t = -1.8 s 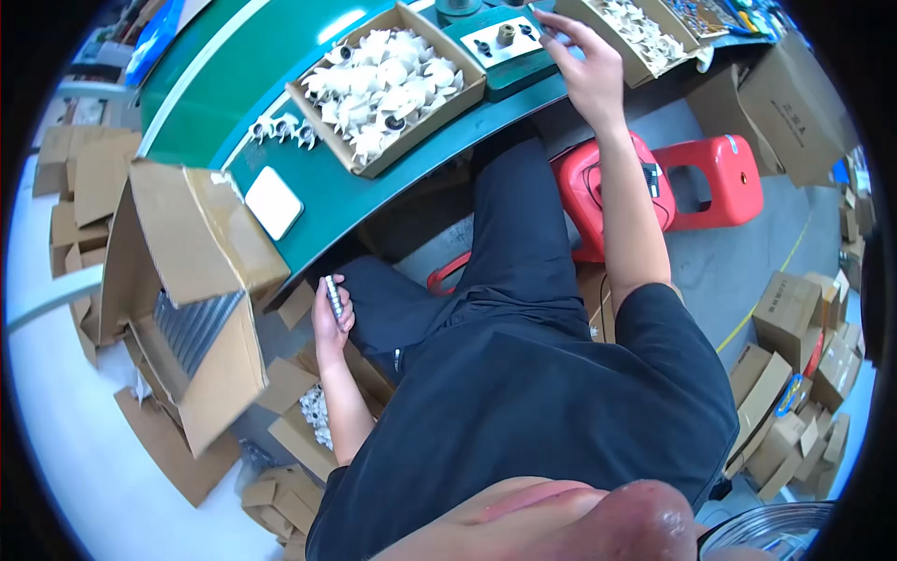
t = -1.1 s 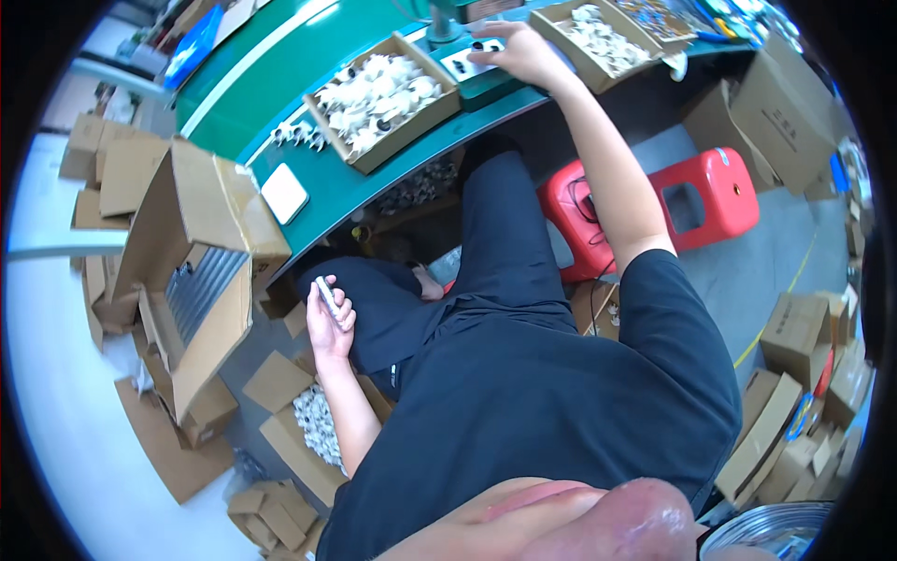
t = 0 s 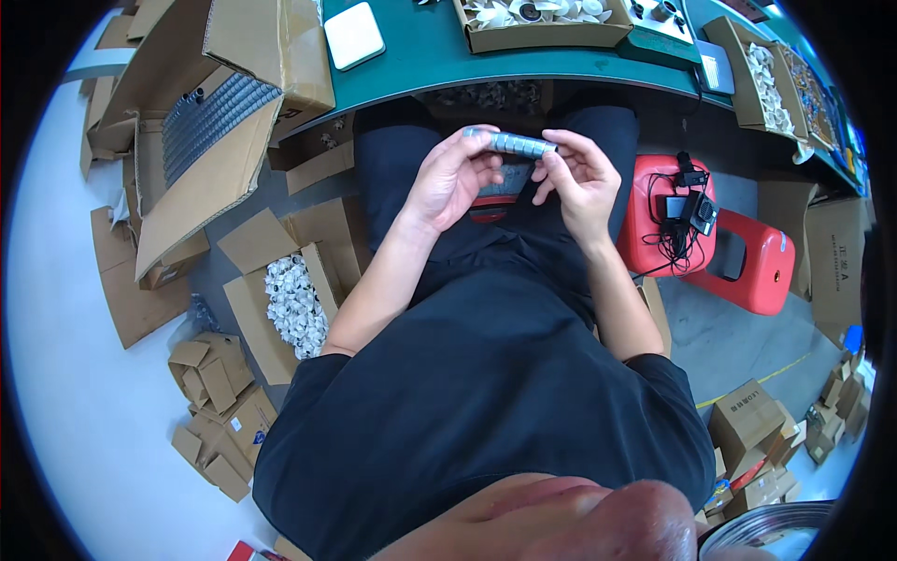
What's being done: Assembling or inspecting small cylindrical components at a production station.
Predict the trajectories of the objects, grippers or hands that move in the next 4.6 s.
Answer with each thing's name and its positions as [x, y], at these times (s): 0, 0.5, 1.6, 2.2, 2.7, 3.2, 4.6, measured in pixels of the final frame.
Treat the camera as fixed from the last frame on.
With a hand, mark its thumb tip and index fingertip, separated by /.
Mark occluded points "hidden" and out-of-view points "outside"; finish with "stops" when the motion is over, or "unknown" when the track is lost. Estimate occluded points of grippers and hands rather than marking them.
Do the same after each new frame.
stack of metal rings: [510, 143] [504, 181] [591, 202] [560, 163] [533, 157] [534, 148] [355, 214]
small black device with cable: [699, 213] [699, 213] [699, 213] [699, 206] [697, 238] [706, 228] [706, 228]
metal ring: hidden hidden hidden hidden hidden [553, 137] [664, 13]
left hand: [473, 132]/[491, 128] [494, 168]/[521, 172] [593, 185]/[598, 198] [564, 152]/[574, 162] [535, 142]/[541, 153] [531, 142]/[547, 142] [340, 214]/[361, 204]
right hand: [535, 160]/[544, 135] [527, 161]/[526, 151] [609, 205]/[608, 189] [691, 206]/[716, 204] [693, 230]/[706, 237] [570, 153]/[565, 120] [697, 20]/[706, 15]

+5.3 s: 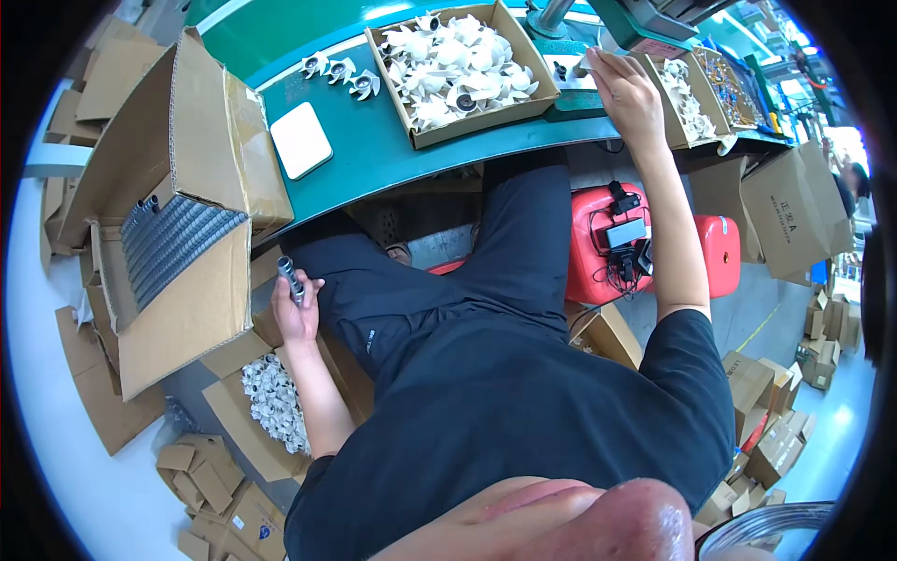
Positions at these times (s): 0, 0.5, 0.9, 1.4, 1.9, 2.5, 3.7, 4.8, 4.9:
stack of metal rings: [292, 279] [321, 255] [342, 241] [354, 181] [359, 187] [408, 208] [347, 147] [348, 158] [347, 159]
white plastic impeller: [590, 62] [592, 67] [592, 67] [590, 63] [490, 58] hidden hidden hidden hidden
metal ring: hidden hidden hidden hidden hidden [416, 190] [583, 65] stops
white plastic impeller: hidden hidden hidden hidden hidden hidden [666, 63] [597, 59] [597, 59]
left hand: [277, 280]/[294, 276] [306, 250]/[323, 238] [329, 235]/[346, 227] [345, 179]/[356, 160] [343, 184]/[362, 162] [406, 198]/[423, 183] [338, 141]/[354, 122] [333, 157]/[357, 132] [333, 158]/[356, 133]
right hand: [593, 72]/[590, 54] [661, 62]/[646, 60] [628, 55]/[616, 54] [594, 72]/[599, 51] [484, 65]/[485, 44] [426, 194]/[412, 175] [669, 84]/[656, 67] [608, 74]/[605, 57] [606, 75]/[603, 58]

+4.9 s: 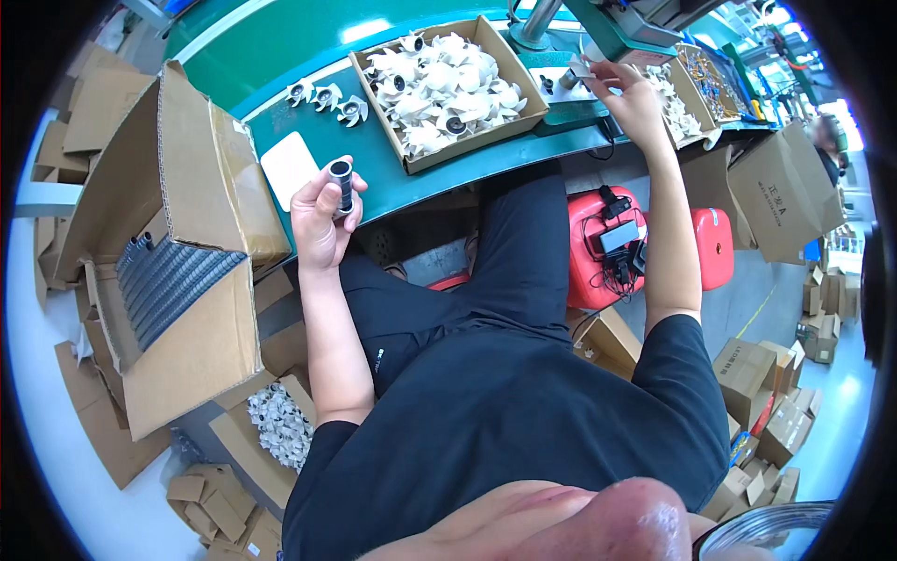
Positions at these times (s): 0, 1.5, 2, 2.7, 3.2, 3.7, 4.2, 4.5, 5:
stack of metal rings: [341, 188] [335, 181] [352, 175] [362, 190] [341, 195] [339, 189] [340, 188] [348, 190] [349, 187]
white plastic impeller: [582, 66] [590, 71] [598, 90] hidden hidden hidden hidden hidden hidden
metal ring: hidden hidden hidden [409, 140] [566, 74] stops
white plastic impeller: hidden hidden hidden hidden hidden [648, 64] [614, 69] [579, 70] [574, 71]
left hand: [326, 188]/[348, 160] [319, 180]/[346, 151] [339, 173]/[358, 151] [366, 193]/[377, 171] [338, 201]/[345, 167] [336, 196]/[343, 162] [333, 196]/[344, 163] [337, 200]/[351, 168] [339, 196]/[353, 164]
right hand: [591, 82]/[587, 65] [605, 61]/[598, 60] [574, 91]/[595, 68] [431, 153]/[419, 125] [559, 73]/[573, 66] [646, 76]/[646, 69] [625, 75]/[629, 64] [583, 77]/[587, 63] [575, 80]/[573, 65]

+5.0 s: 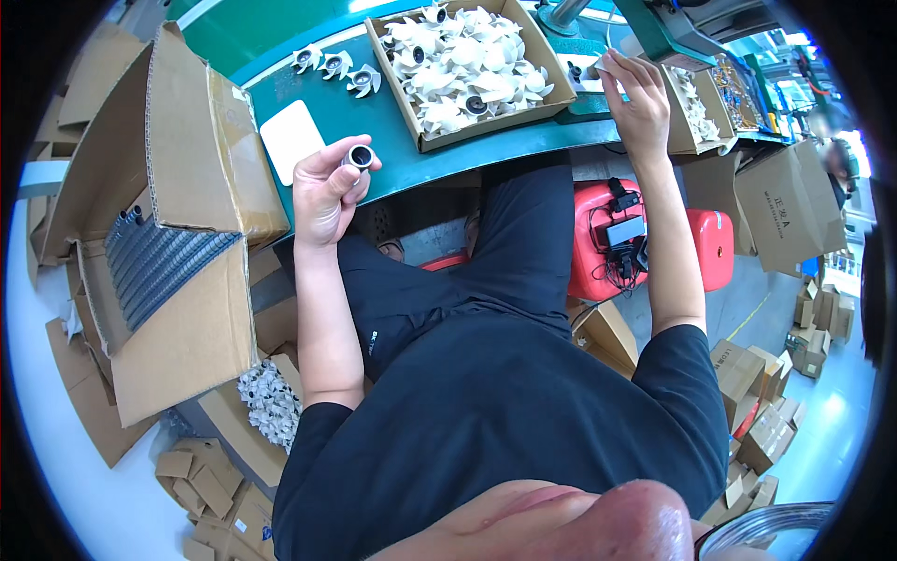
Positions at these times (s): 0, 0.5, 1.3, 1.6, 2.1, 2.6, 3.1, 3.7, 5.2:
stack of metal rings: [357, 163] [360, 159] [366, 151] [375, 157] [378, 177] [351, 153] [355, 142] [347, 147] [355, 148]
white plastic impeller: [604, 63] [611, 66] [585, 83] hidden hidden hidden hidden hidden hidden
metal ring: hidden hidden hidden hidden [402, 158] [591, 67] [593, 66] [568, 59] hidden
white plastic impeller: hidden hidden hidden hidden hidden hidden hidden [677, 67] [600, 64]
left hand: [346, 172]/[363, 138] [350, 168]/[367, 136] [360, 151]/[372, 130] [369, 161]/[382, 145] [384, 177]/[395, 159] [346, 135]/[370, 126] [337, 129]/[365, 110] [330, 135]/[353, 114] [341, 137]/[362, 116]
right hand: [604, 72]/[605, 58] [647, 61]/[644, 54] [585, 83]/[610, 59] [486, 127]/[493, 75] [423, 176]/[411, 143] [604, 69]/[611, 60] [598, 71]/[608, 63] [687, 74]/[688, 63] [608, 55]/[595, 57]

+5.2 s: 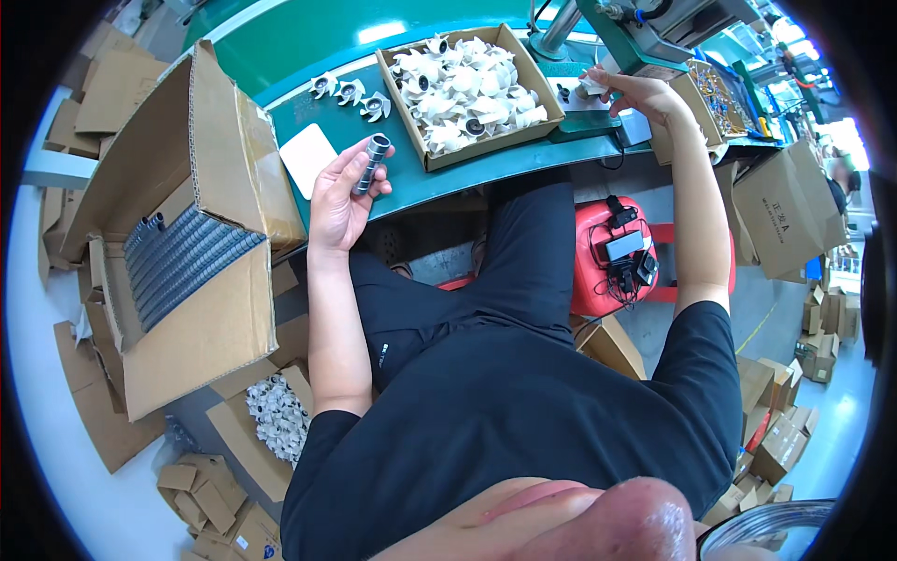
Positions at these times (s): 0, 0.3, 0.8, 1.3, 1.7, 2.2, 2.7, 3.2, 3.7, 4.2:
stack of metal rings: [370, 165] [368, 169] [375, 163] [375, 162] [381, 180] [378, 178] [384, 177] [381, 174] stops
metal ring: hidden hidden hidden hidden [390, 166] [442, 129] [597, 89] [590, 88] stops
left hand: [358, 154]/[376, 137] [359, 155]/[378, 138] [362, 154]/[380, 137] [363, 149]/[382, 134] [378, 162]/[394, 152] [372, 165]/[392, 157] [370, 159]/[395, 155] [369, 154]/[394, 151] stops
right hand: [598, 75]/[588, 78] [620, 66]/[611, 63] [600, 82]/[593, 75] [536, 87]/[545, 58] [407, 170]/[392, 145] [463, 134]/[462, 110] [584, 87]/[590, 80] [682, 88]/[690, 83] [670, 124]/[672, 113] [678, 85]/[683, 76]

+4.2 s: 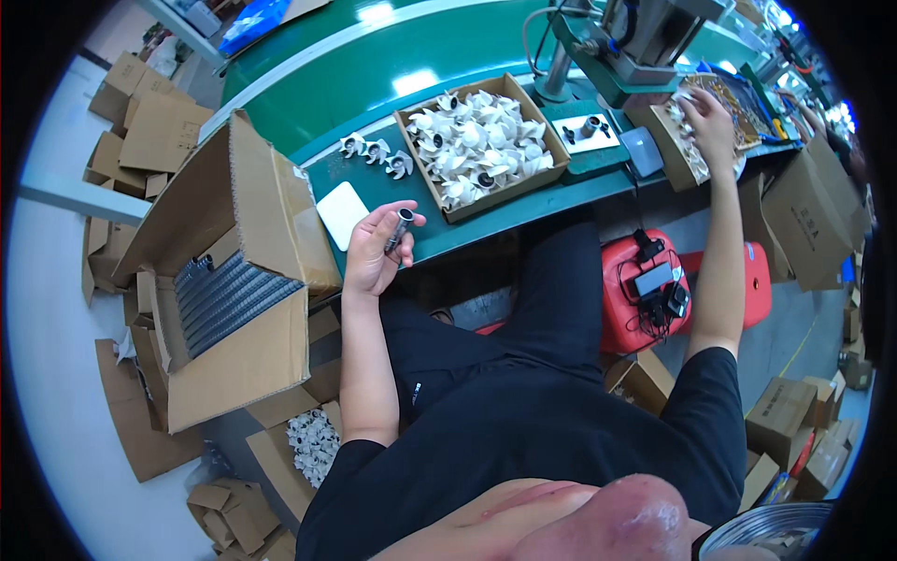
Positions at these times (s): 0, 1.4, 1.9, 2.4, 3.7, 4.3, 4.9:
stack of metal rings: [398, 231] hidden hidden [396, 229] [395, 230] [380, 236] [383, 230]
white plastic impeller: [681, 101] [593, 120] [599, 117] [606, 113] hidden hidden hidden
right hand: [676, 103]/[680, 92] [600, 137]/[596, 116] [609, 108]/[616, 113] [597, 123]/[602, 105] [596, 128]/[602, 116] [603, 117]/[611, 100] [677, 102]/[680, 91]

